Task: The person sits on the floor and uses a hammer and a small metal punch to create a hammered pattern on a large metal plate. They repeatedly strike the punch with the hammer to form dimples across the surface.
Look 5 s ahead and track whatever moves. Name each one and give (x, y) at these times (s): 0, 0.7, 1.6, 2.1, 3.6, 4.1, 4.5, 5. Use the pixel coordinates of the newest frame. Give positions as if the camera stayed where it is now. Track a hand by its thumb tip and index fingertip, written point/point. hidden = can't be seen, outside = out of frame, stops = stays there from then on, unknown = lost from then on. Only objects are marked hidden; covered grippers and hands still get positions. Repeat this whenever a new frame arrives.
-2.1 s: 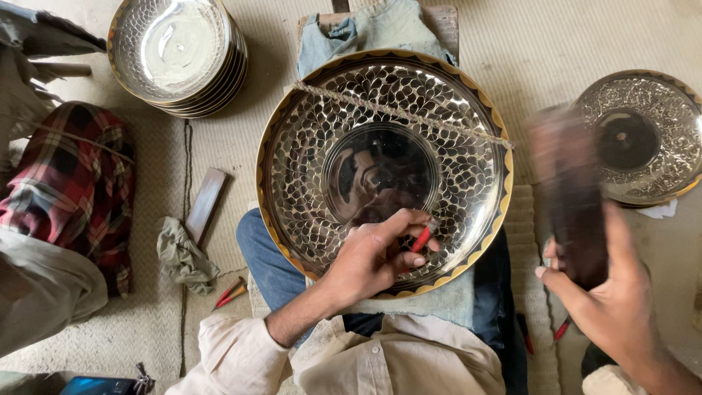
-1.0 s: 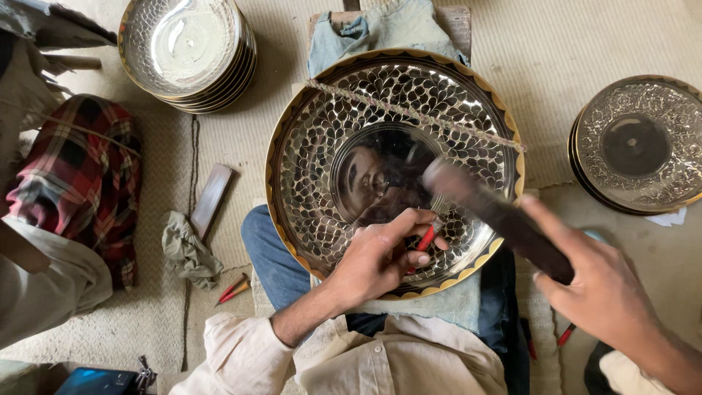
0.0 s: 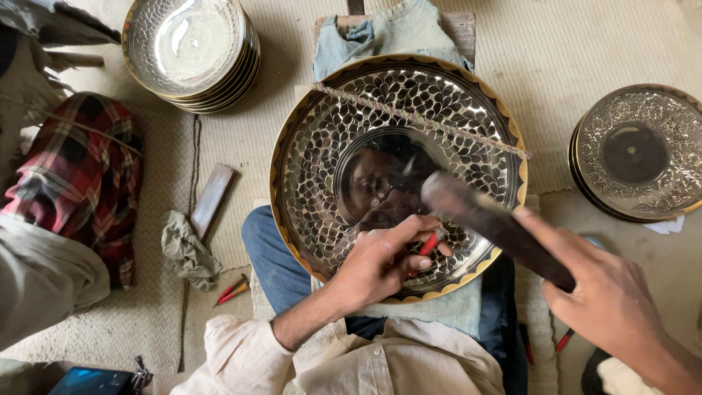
dark wooden mallet stick: (499, 228) (572, 251) (524, 297) stops
metal punch with red grip: (429, 244) (308, 241) (330, 329) (398, 335) hidden (302, 275) (359, 233) (399, 243)
left hand: (421, 260)/(439, 218) (319, 252)/(295, 224) (343, 335)/(340, 319) (402, 354)/(401, 319) (403, 378)/(418, 350) (304, 281)/(306, 257) (366, 256)/(371, 213) (392, 265)/(410, 230)
right hand: (554, 284)/(534, 210) (540, 257)/(562, 244) (534, 309)/(536, 298) (506, 316)/(514, 312) outside/(424, 312) (373, 369)/(378, 292) (368, 375)/(373, 310) (474, 333)/(472, 325)

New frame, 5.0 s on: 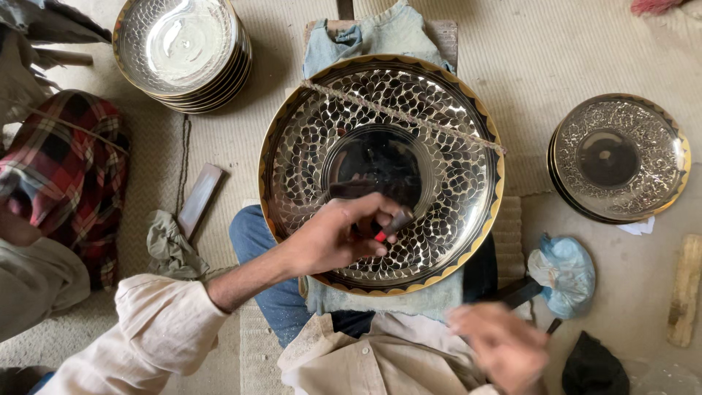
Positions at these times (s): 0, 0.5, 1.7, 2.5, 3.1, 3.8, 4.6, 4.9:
dark wooden mallet stick: (516, 294) (509, 303) (481, 309) (497, 291) (470, 283) (503, 279) (546, 297) (525, 268)
metal punch with red grip: (388, 229) (400, 256) (396, 276) (401, 267) (399, 267) (402, 266) (402, 242) (403, 259)
left hand: (381, 251)/(399, 216) (391, 275)/(425, 245) (378, 282)/(428, 265) (379, 274)/(429, 259) (378, 272)/(429, 259) (378, 270)/(430, 257) (382, 258)/(425, 228) (393, 267)/(432, 246)
right hand: (461, 319)/(459, 311) (513, 309)/(516, 283) (478, 341)/(495, 319) (486, 321)/(504, 296) (492, 322)/(498, 280) (487, 313)/(505, 279) (485, 304)/(518, 290) (479, 300)/(515, 275)

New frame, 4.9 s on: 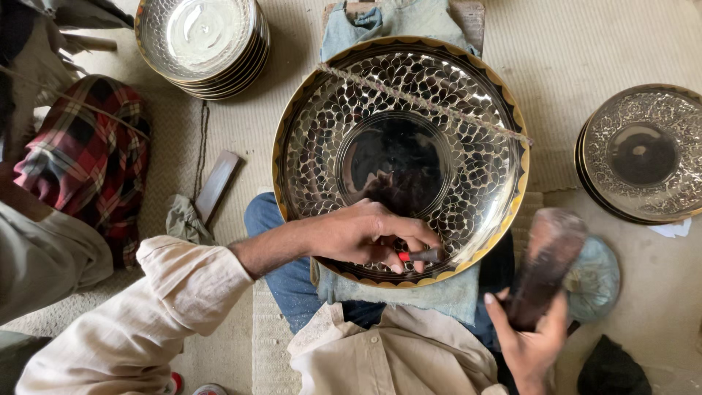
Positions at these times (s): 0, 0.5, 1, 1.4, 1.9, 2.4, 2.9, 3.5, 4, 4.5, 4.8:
dark wooden mallet stick: (544, 270) (545, 259) (531, 241) (531, 236) (501, 244) (479, 249) (603, 281) (529, 226) (479, 234) (535, 217) (489, 231)
metal punch with red grip: (412, 256) (414, 244) (416, 245) (417, 246) (416, 247) (416, 248) (415, 238) stops
left hand: (403, 264)/(444, 244) (405, 258)/(439, 232) (399, 255)/(439, 232) (402, 257)/(441, 228) (400, 256)/(440, 234) (400, 256)/(439, 234) (405, 249)/(435, 226) (398, 240)/(434, 218) (396, 239)/(436, 217) (403, 240)/(441, 216) (403, 242)/(439, 219)
right hand: (494, 300)/(533, 276) (496, 301)/(546, 257) (498, 296)/(532, 239) (499, 293)/(520, 249) (504, 293)/(526, 239) (497, 293)/(521, 248) (516, 275)/(603, 255) (505, 277)/(534, 227) (508, 275)/(534, 214) (504, 277)/(521, 226) (504, 276)/(521, 221)

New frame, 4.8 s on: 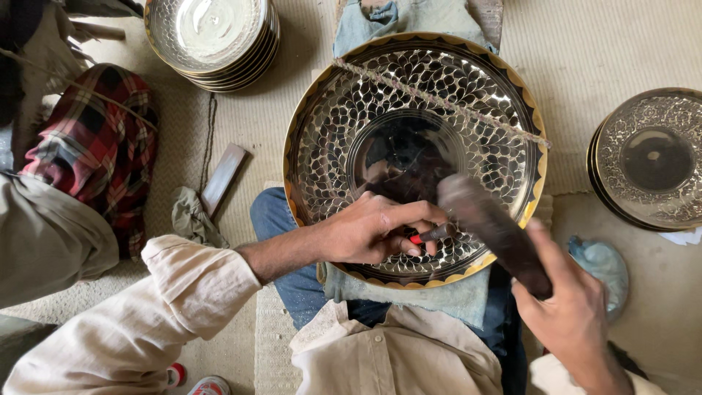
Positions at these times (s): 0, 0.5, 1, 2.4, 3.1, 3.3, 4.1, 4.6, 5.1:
dark wooden mallet stick: (496, 234) (551, 256) (611, 290) (489, 216) (514, 215) (547, 234) (579, 251) (509, 233) (556, 217)
metal punch with red grip: (423, 237) (420, 221) (423, 226) (426, 228) (426, 228) (416, 199) (431, 224) stops
left hand: (408, 243)/(447, 220) (415, 234)/(441, 205) (414, 239)/(442, 213) (421, 238)/(449, 209) (414, 235)/(444, 212) (416, 215)/(431, 188) (422, 232)/(453, 209) stops
right hand: (510, 279)/(530, 224) (497, 280)/(539, 252) (533, 274)/(629, 260) (511, 267)/(541, 203) (513, 272)/(531, 213) (508, 276)/(554, 238) (541, 285)/(629, 270) (522, 277)/(551, 227) (520, 270)/(562, 214)

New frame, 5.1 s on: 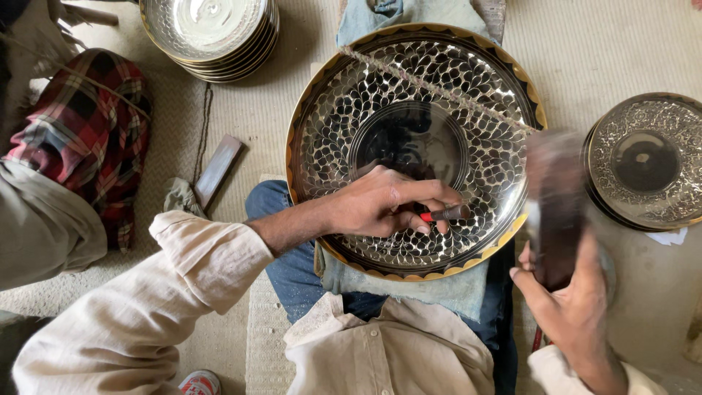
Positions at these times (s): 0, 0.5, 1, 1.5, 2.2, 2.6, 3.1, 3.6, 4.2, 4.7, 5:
dark wooden mallet stick: (556, 213) (503, 216) (539, 208) (497, 211) (507, 225) (518, 220) (501, 217) (549, 211) (601, 207) (579, 283) (579, 296)
metal punch with red grip: (434, 215) (433, 215) (434, 214) (433, 211) (429, 217) (429, 217) (428, 217) (429, 218) (431, 208) (429, 199) (428, 237)
left hand: (423, 226)/(460, 201) (418, 223)/(459, 201) (423, 225)/(460, 201) (430, 222)/(456, 193) (410, 219)/(457, 197) (414, 224)/(456, 205) (413, 223)/(456, 205) (411, 223)/(457, 203) (420, 221)/(455, 196) (424, 220)/(444, 185) (419, 255)/(455, 222)
right hand: (520, 265)/(562, 210) (525, 261)/(561, 210) (533, 261)/(546, 205) (520, 259)/(555, 205) (513, 265)/(554, 218) (511, 267)/(541, 218) (519, 261)/(541, 212) (519, 260)/(556, 209) (532, 263)/(590, 221) (493, 286)/(522, 275) (501, 312)/(542, 289)

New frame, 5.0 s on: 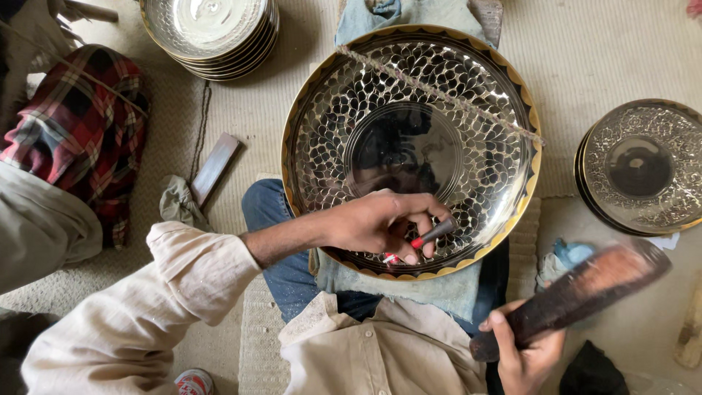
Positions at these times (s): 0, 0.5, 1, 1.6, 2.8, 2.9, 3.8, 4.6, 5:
dark wooden mallet stick: (573, 298) (563, 336) (489, 302) (511, 300) (550, 291) (569, 291) (488, 263) stops
metal punch with red grip: (424, 238) (418, 270) (417, 270) (419, 270) (426, 255) stops
left hand: (415, 255)/(452, 223) (403, 283)/(452, 265) (406, 284)/(457, 267) (403, 285)/(454, 267) (409, 266)/(455, 244) (411, 267)/(456, 241) (415, 272)/(457, 243) (411, 269)/(456, 248) (403, 262)/(457, 247)
right hand: (496, 314)/(537, 291) (498, 344)/(546, 332) (498, 341)/(531, 310) (515, 347)/(551, 302) (511, 313)/(562, 292) (516, 311)/(581, 293) (501, 303)/(535, 255) (507, 300)/(537, 249) (512, 299)/(541, 254)

